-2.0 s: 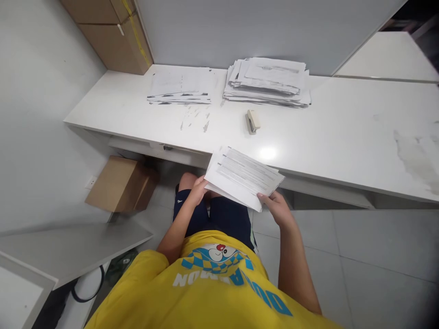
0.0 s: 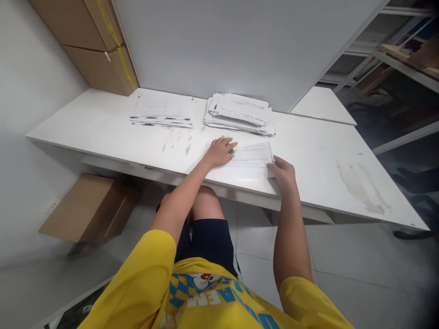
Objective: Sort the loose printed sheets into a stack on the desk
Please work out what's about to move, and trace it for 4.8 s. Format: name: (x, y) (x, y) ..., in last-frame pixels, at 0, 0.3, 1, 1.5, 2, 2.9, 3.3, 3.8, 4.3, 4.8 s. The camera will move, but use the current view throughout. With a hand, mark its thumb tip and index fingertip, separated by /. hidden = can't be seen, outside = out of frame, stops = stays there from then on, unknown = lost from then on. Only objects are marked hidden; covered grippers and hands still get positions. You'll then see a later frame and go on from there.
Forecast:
printed paper sheets: (250, 160) (248, 160) (248, 161) (280, 131) (243, 110) stops
cream stapler: (230, 148) (229, 150) (224, 153) (222, 156) (220, 155) stops
left hand: (231, 154)/(236, 143) (226, 149)/(231, 136) (228, 151)/(234, 145) (229, 163)/(233, 141) (228, 163)/(229, 146) (181, 116)/(169, 106) (172, 116)/(169, 117) (173, 116)/(169, 117) (171, 121)/(177, 117) (176, 118)/(176, 120)
right hand: (268, 164)/(268, 156) (269, 165)/(269, 155) (269, 167)/(273, 157) (287, 152)/(291, 144) (265, 116)/(276, 109) (244, 138)/(253, 129) (242, 138)/(252, 130) (242, 139)/(250, 132) stops

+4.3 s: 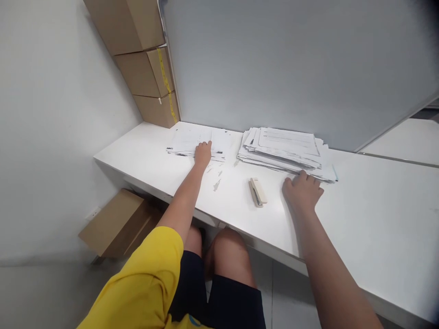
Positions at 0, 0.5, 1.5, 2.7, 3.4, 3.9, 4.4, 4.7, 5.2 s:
lightly printed paper sheets: hidden hidden hidden (203, 142) (209, 143) (207, 141) (206, 143) (211, 150) (235, 204)
left hand: (205, 150)/(211, 146) (211, 148)/(210, 148) (207, 145)/(208, 146) (221, 163)/(216, 152) (218, 158)/(220, 152) (220, 155)/(219, 155) (210, 156)/(216, 147) (205, 163)/(215, 149) (230, 222)/(249, 210)
right hand: (289, 179)/(301, 172) (289, 178)/(299, 173) (289, 178)/(299, 173) (290, 178)/(298, 175) (290, 178)/(298, 174) (290, 177)/(297, 174) (290, 177)/(297, 174) (297, 178)/(298, 173) (314, 204)/(307, 199)

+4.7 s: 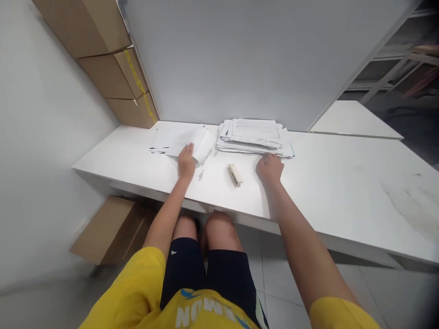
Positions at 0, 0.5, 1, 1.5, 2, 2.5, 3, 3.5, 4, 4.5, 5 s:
lightly printed paper sheets: (192, 145) (218, 188) (218, 192) (229, 197) (225, 209) (226, 216) (222, 216) (232, 193) (244, 191) (249, 217) (248, 218)
left hand: (189, 158)/(195, 144) (217, 204)/(230, 190) (218, 212)/(228, 197) (221, 214)/(236, 202) (222, 225)/(232, 217) (213, 230)/(209, 216) (202, 217)/(200, 216) (205, 196)/(200, 190) (213, 196)/(211, 186) (213, 206)/(215, 197) (218, 205)/(218, 212)
right hand: (265, 159)/(266, 154) (279, 177)/(274, 174) (275, 175)/(269, 174) (273, 171)/(266, 172) (258, 234)/(251, 228) (246, 233)/(240, 226) (244, 234)/(237, 230) (265, 218)/(256, 209) (270, 209)/(262, 206) (276, 223)/(271, 219) (274, 225)/(271, 219)

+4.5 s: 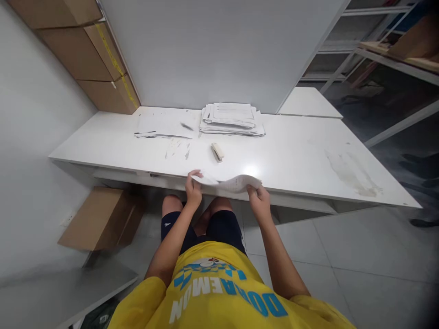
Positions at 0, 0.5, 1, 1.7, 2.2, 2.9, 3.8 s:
lightly printed paper sheets: (226, 184) (226, 187) (224, 191) (226, 185) (231, 171) (239, 171) (242, 170)
left hand: (197, 177)/(199, 172) (202, 178)/(202, 185) (198, 181)/(193, 192) (203, 179)/(200, 190) (211, 158)/(213, 157) (207, 160)/(217, 151) (208, 161)/(222, 152)
right hand: (247, 185)/(244, 185) (246, 189)/(244, 186) (244, 193)/(242, 190) (246, 184)/(245, 181) (251, 170)/(256, 170) (260, 171)/(260, 171) (262, 171)/(262, 163)

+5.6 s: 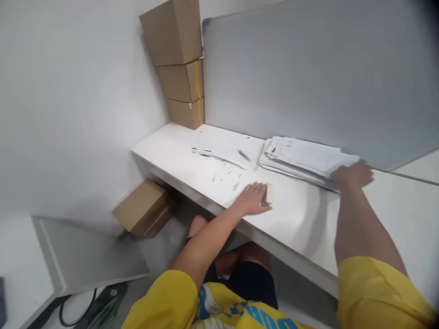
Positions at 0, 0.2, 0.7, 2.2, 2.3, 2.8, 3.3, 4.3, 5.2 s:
printed form sheet: hidden hidden hidden (284, 239) (278, 253) (282, 258) hidden hidden hidden
plain white paper sheet: hidden hidden hidden (325, 229) (328, 238) outside (281, 261) (275, 198) (276, 192)

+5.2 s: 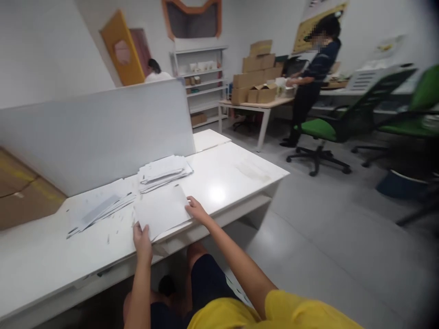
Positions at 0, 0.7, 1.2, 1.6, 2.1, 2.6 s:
plain white paper sheet: (162, 210) (181, 219) (182, 228) (183, 224) (178, 222) (181, 224)
left hand: (146, 224)/(142, 220) (138, 224)/(138, 218) (151, 229)/(158, 220) (156, 224)/(159, 222) (155, 222)/(154, 212) (157, 227)/(163, 215)
right hand: (184, 207)/(183, 202) (198, 216)/(197, 213) (198, 224)/(198, 218) (199, 223)/(200, 216) (196, 218)/(196, 214) (197, 219)/(197, 215)

